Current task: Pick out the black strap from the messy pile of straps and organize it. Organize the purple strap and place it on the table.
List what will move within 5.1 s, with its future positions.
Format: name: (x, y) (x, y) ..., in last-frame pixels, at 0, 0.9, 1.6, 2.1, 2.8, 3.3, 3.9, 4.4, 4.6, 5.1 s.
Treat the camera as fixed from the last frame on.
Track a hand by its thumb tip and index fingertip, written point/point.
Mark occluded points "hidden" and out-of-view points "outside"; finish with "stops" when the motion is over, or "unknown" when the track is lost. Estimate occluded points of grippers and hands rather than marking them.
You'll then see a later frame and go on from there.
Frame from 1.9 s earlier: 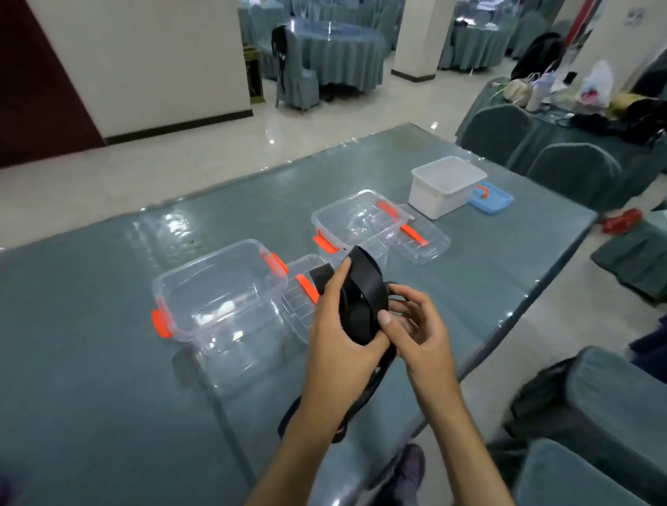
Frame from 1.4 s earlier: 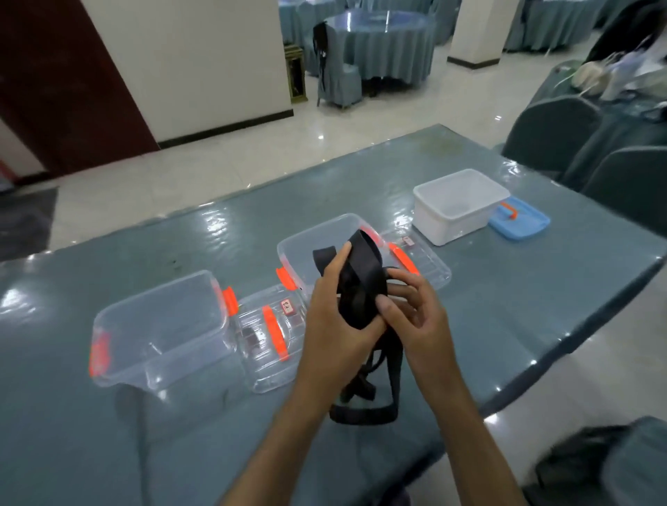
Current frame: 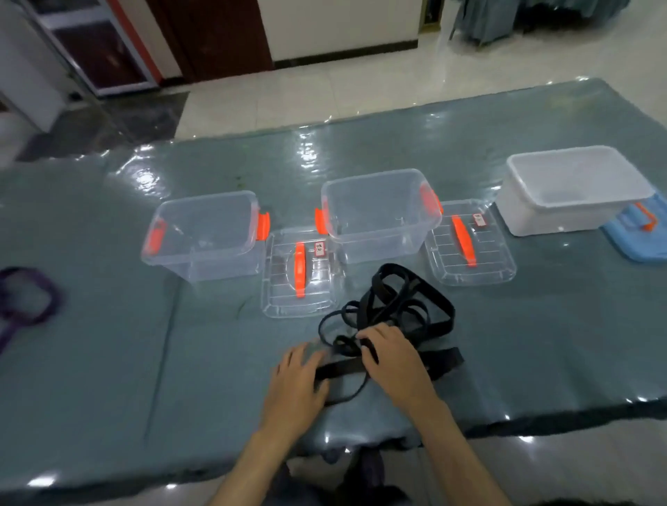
purple strap: (25, 300) (25, 300) (25, 300) (25, 300) (25, 300) (25, 300) (1, 338) (10, 337) (6, 340) outside
left hand: (326, 380)/(325, 347) outside outside outside outside outside outside outside outside outside
right hand: (365, 346)/(359, 335) (13, 480)/(9, 472) outside outside outside outside outside outside outside outside

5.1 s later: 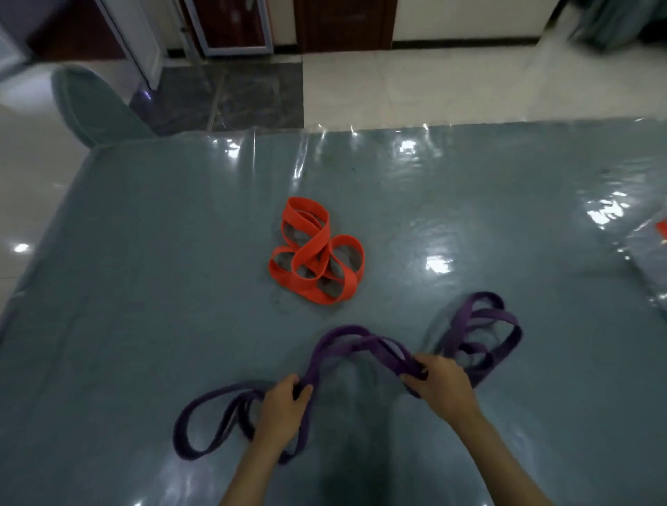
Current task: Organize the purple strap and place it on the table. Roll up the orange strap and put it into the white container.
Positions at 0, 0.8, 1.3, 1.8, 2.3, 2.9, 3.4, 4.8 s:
purple strap: (356, 342) (485, 435) outside outside outside outside outside hidden
left hand: (308, 385)/(300, 401) outside/(504, 453) outside outside outside outside outside outside
right hand: (403, 376)/(414, 376) (511, 453)/(540, 447) outside outside outside outside outside outside/(498, 501)

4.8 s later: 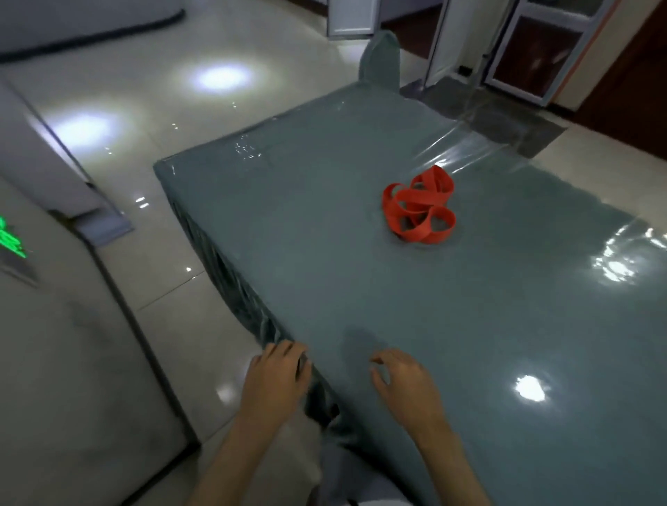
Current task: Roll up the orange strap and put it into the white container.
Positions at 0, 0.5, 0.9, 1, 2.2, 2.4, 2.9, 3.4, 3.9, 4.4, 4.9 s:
orange strap: (419, 207) (419, 207) (419, 207) (419, 207) (426, 204) (426, 206) (427, 212) (426, 210) (414, 232) (458, 280) (557, 435)
left hand: (305, 365)/(304, 360) (327, 279)/(332, 274) (379, 237)/(390, 220) (387, 231)/(400, 212) (407, 207)/(404, 208) (406, 216)/(406, 216) (406, 227)/(413, 224) (406, 217)/(415, 213) (412, 215)/(422, 199) (456, 216)/(472, 194) outside
right hand: (375, 365)/(376, 363) (384, 286)/(384, 285) (395, 274)/(394, 273) (393, 272)/(394, 271) (384, 266)/(385, 267) (377, 269)/(378, 269) (372, 290)/(374, 289) (410, 287)/(410, 286) (396, 255)/(415, 253) (391, 268)/(424, 272) (486, 430)/(499, 429)

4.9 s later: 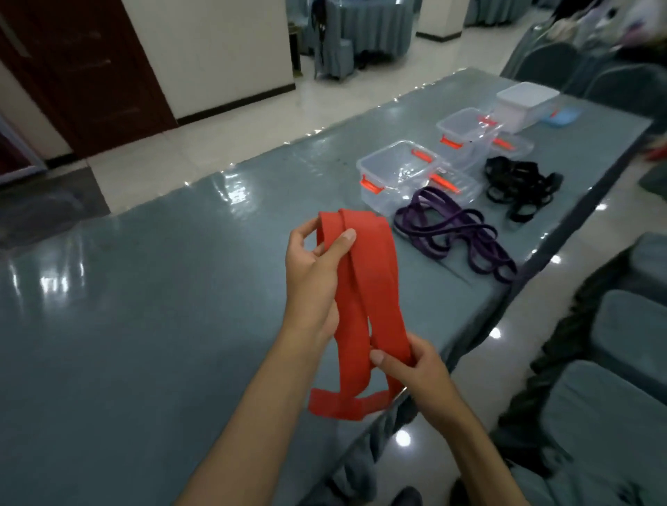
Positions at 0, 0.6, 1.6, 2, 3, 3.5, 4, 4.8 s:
orange strap: (367, 297) (580, 281) outside outside (645, 76) (605, 100) (585, 124) (605, 98)
left hand: (353, 235)/(330, 220) (543, 230)/(517, 218) (639, 153)/(623, 137) outside/(666, 109) (608, 92)/(600, 82) (571, 103)/(561, 106) (585, 145)/(565, 140) (586, 116)/(577, 115)
right hand: (371, 350)/(368, 338) (571, 334)/(580, 314) outside outside (653, 89)/(658, 80) (609, 111)/(605, 105) (585, 138)/(575, 139) (593, 101)/(591, 98)

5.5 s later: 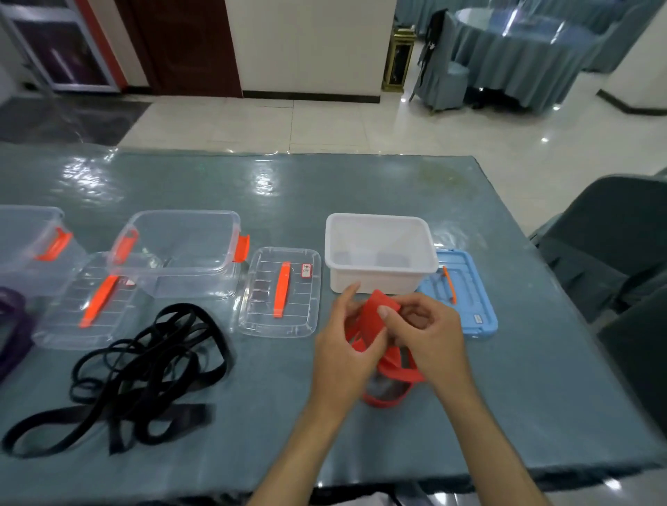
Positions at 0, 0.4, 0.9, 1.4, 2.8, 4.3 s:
orange strap: (380, 339) (369, 331) (380, 345) (390, 352) (389, 279) (369, 273)
left hand: (387, 326)/(364, 286) (375, 324)/(356, 287) (395, 335)/(379, 302) (397, 345)/(390, 319) (393, 266)/(393, 243) (380, 283)/(366, 244)
right hand: (380, 313)/(386, 306) (377, 300)/(391, 294) (392, 322)/(392, 329) (402, 326)/(392, 340) (407, 278)/(410, 247) (385, 260)/(388, 241)

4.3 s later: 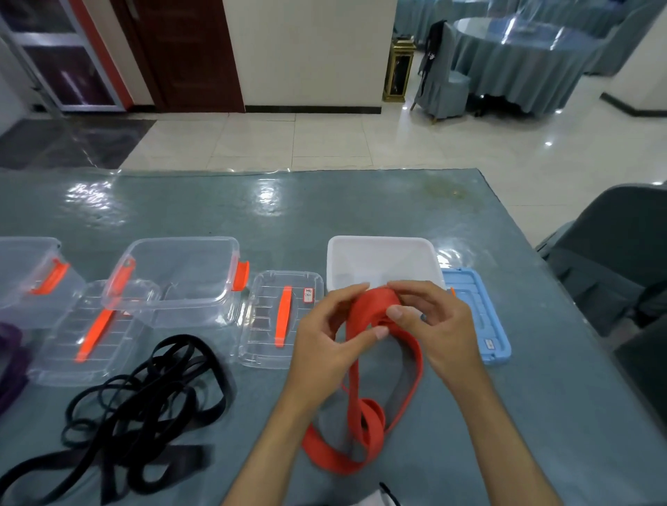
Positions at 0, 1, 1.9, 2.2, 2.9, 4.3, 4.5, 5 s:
orange strap: (371, 318) (365, 303) (365, 313) (376, 305) (370, 297) (430, 15) outside (403, 101)
left hand: (383, 329)/(367, 285) (364, 305)/(360, 271) (365, 317)/(330, 264) (369, 303)/(363, 275) (365, 299)/(344, 256) outside outside (363, 71)/(365, 64)
right hand: (388, 306)/(391, 284) (375, 311)/(383, 278) (387, 313)/(383, 275) (396, 307)/(407, 263) (388, 299)/(401, 289) outside/(499, 14) outside (435, 99)/(438, 71)

